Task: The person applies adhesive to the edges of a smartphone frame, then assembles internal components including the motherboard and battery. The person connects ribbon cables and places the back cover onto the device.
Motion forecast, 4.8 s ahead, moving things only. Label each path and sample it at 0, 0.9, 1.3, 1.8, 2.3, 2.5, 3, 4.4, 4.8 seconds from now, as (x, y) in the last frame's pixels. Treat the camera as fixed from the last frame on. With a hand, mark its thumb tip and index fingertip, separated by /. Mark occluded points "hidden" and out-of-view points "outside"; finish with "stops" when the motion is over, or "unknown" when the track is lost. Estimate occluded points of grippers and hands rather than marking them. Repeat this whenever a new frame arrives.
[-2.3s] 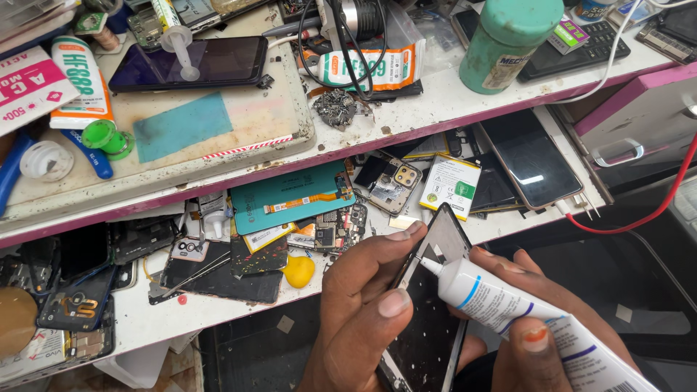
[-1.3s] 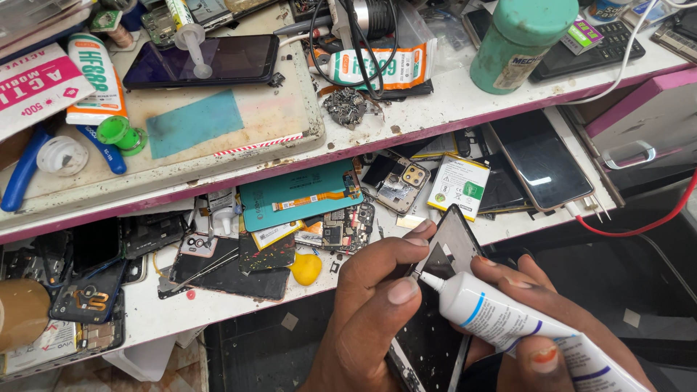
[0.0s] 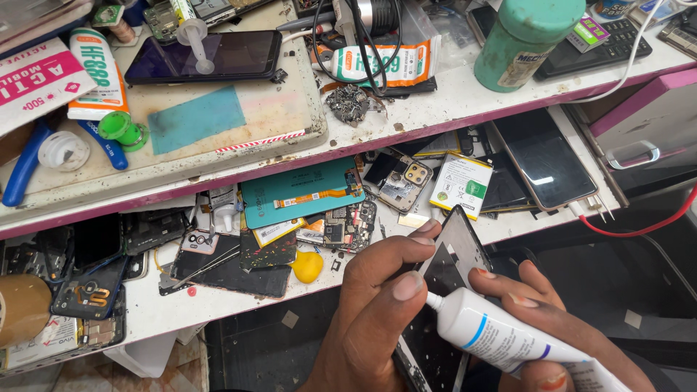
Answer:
smartphone frame: (441, 299) (418, 293) (422, 280) (420, 276) (423, 273) (425, 270) (430, 272) (395, 290) (392, 298)
white adhesive tube: (528, 348) (503, 344) (499, 341) (491, 342) (485, 347) (479, 344) (474, 347) hidden hidden
left hand: (458, 340)/(420, 289) (416, 308)/(398, 275) (423, 305)/(399, 275) (423, 302)/(398, 269) (425, 296)/(396, 257) (426, 299)/(395, 254) (437, 312)/(394, 255) (467, 353)/(320, 235) (467, 357)/(318, 237)
right hand: (536, 346)/(519, 298) (509, 341)/(494, 295) (508, 340)/(488, 295) (502, 337)/(482, 297) (497, 321)/(475, 303) (504, 330)/(489, 297) (478, 317)/(480, 294) unknown

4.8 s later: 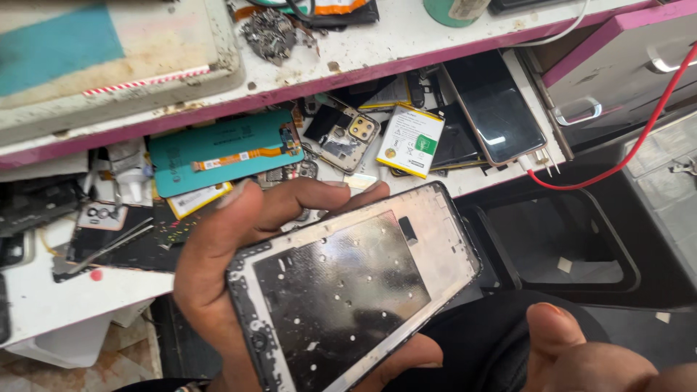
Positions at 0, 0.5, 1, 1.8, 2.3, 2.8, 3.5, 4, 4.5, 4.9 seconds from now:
smartphone frame: (351, 285) (347, 298) (379, 300) (401, 310) (401, 302) (403, 301) (365, 289) (361, 289) (360, 293) (366, 297)
white adhesive tube: hidden hidden (552, 339) (531, 307) (552, 266) (559, 257) (539, 329) (550, 299) (543, 296) (566, 258)
left hand: (444, 349)/(247, 210) (442, 356)/(243, 213) (429, 349)/(319, 247) (418, 335)/(386, 289) (432, 339)/(386, 286) (429, 344)/(381, 290) (415, 317)/(318, 235) (417, 329)/(321, 238) (419, 329)/(311, 249) (426, 341)/(312, 250)
right hand: outside outside (532, 292)/(496, 275) (580, 285)/(504, 267) (573, 217)/(506, 230) (572, 208)/(521, 217) (546, 279)/(475, 301) (553, 247)/(494, 263) (534, 261)/(490, 260) (591, 212)/(532, 225)

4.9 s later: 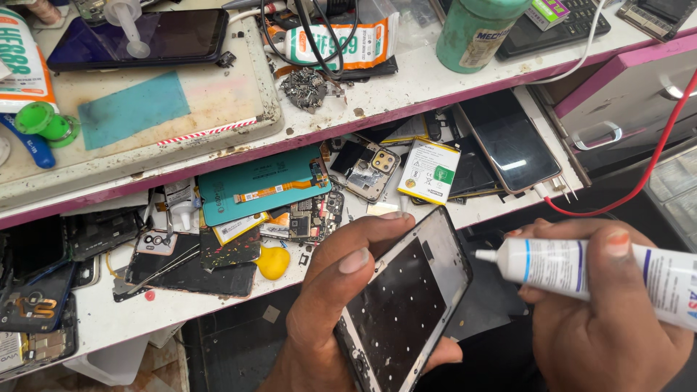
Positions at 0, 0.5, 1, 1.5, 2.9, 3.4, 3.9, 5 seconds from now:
smartphone frame: (405, 303) (422, 317) (399, 299) (401, 302) (390, 314) (325, 282) stops
white adhesive tube: (599, 274) (590, 273) (593, 282) (594, 281) (463, 292) (363, 214) (366, 213) (357, 209)
small white tube cap: (404, 203) (404, 203) (404, 203) (404, 203) hidden hidden hidden (486, 265)
left hand: (461, 349)/(360, 257) (470, 375)/(382, 266) (451, 348)/(355, 250) (454, 348)/(352, 246) (305, 361)/(405, 260) (226, 287)/(296, 187) (234, 286)/(295, 182) (239, 282)/(323, 196)
right hand: (621, 228)/(562, 242) (593, 226)/(551, 226) (581, 234)/(542, 248) (575, 238)/(548, 245) (505, 273)/(431, 307) (407, 257)/(413, 199) (406, 248)/(416, 203) (488, 270)/(496, 264)

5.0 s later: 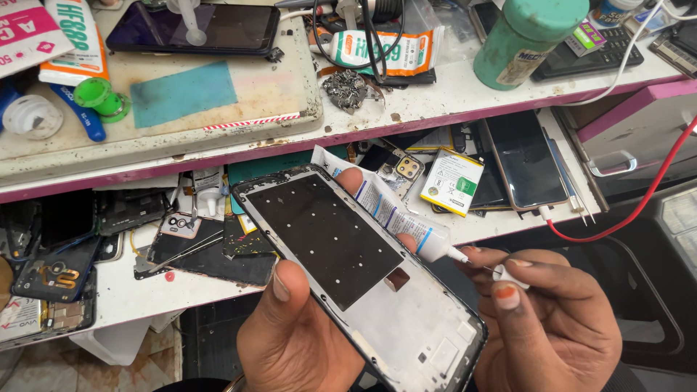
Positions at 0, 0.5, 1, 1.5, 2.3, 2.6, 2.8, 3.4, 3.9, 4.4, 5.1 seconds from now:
smartphone frame: (357, 274) (357, 277) (359, 277) (357, 276) (372, 286) (376, 280) (376, 280) (377, 272) (365, 261) (490, 279) (481, 225)
white adhesive tube: (387, 209) (389, 212) (388, 212) (390, 212) (398, 218) (391, 209) (388, 209) (429, 191) (476, 143) stops
small white tube cap: (507, 275) (498, 278) (495, 282) (497, 280) (465, 272) (458, 263) (457, 261) (491, 243) (503, 165) stops
teal-backed phone display panel: (261, 171) (261, 171) (261, 171) (261, 171) (261, 171) (261, 171) (261, 171) (261, 171) (261, 171) (261, 171) (230, 184)
left hand: (278, 266)/(352, 194) (270, 266)/(350, 193) (272, 267)/(349, 191) (267, 262)/(340, 186) (296, 283)/(358, 193) (327, 287)/(360, 199) (334, 275)/(354, 196) (342, 264)/(351, 189) (334, 257)/(352, 185) (456, 288)/(498, 223) (418, 262)/(474, 218)
right hand: (505, 282)/(513, 277) (496, 286)/(509, 277) (498, 289)/(507, 284) (502, 291)/(514, 278) (465, 287)/(470, 271) (448, 278)/(468, 254) (439, 268)/(452, 255) (507, 243)/(484, 255) (488, 226)/(487, 201) (424, 243)/(423, 217) (329, 203)/(317, 148)

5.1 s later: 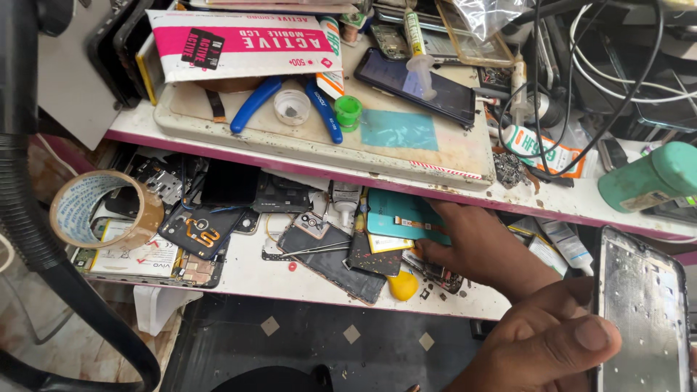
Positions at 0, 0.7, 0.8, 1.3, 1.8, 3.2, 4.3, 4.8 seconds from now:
smartphone frame: (643, 321) (647, 375) (624, 369) (564, 357) (544, 357) (548, 334) (549, 360) (545, 356)
teal-backed phone display panel: (408, 216) (640, 320) (676, 336) (683, 361) (624, 366) (654, 362) (694, 369) (691, 365)
left hand: (591, 335)/(614, 312) (602, 385)/(645, 367) (589, 376)/(631, 345) (543, 349)/(570, 311) (511, 348)/(547, 308) outside/(543, 279) outside/(543, 287) outside/(544, 300)
right hand: (420, 250)/(422, 200) (627, 367)/(665, 333) (616, 369)/(689, 351) (553, 366)/(611, 325) (602, 372)/(537, 341) outside/(585, 339) outside/(563, 344) outside/(552, 343)

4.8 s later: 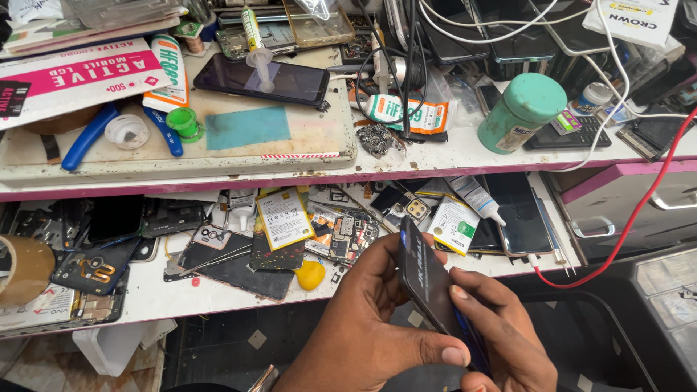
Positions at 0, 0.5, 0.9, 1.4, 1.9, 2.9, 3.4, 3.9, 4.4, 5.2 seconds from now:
smartphone frame: (430, 310) (425, 305) (420, 294) (425, 294) (432, 289) (435, 282) (427, 300) (396, 290) (363, 285) (394, 306)
teal-backed phone display panel: (441, 294) (435, 294) (426, 283) (431, 277) (439, 278) (435, 279) (432, 312) hidden hidden hidden
white and yellow battery with green label: (453, 225) (453, 225) (453, 225) (453, 225) (453, 225) (453, 225) (453, 225) (453, 225) (453, 225) (478, 241)
left hand: (458, 350)/(434, 256) (440, 311)/(416, 243) (419, 286)/(400, 238) (375, 255)/(391, 258) (386, 257)/(399, 285) (403, 279)/(398, 231) (405, 305)/(398, 281) (340, 251)/(392, 241) (315, 239)/(373, 225) (366, 257)/(408, 246)
right hand: (473, 377)/(457, 295) (442, 380)/(460, 293) (477, 341)/(494, 333) (485, 326)/(500, 325) (477, 323)/(493, 324) (533, 325)/(531, 316) (506, 338)/(515, 334) (427, 349)/(454, 344) (462, 273)/(474, 242) (516, 272)/(504, 268)

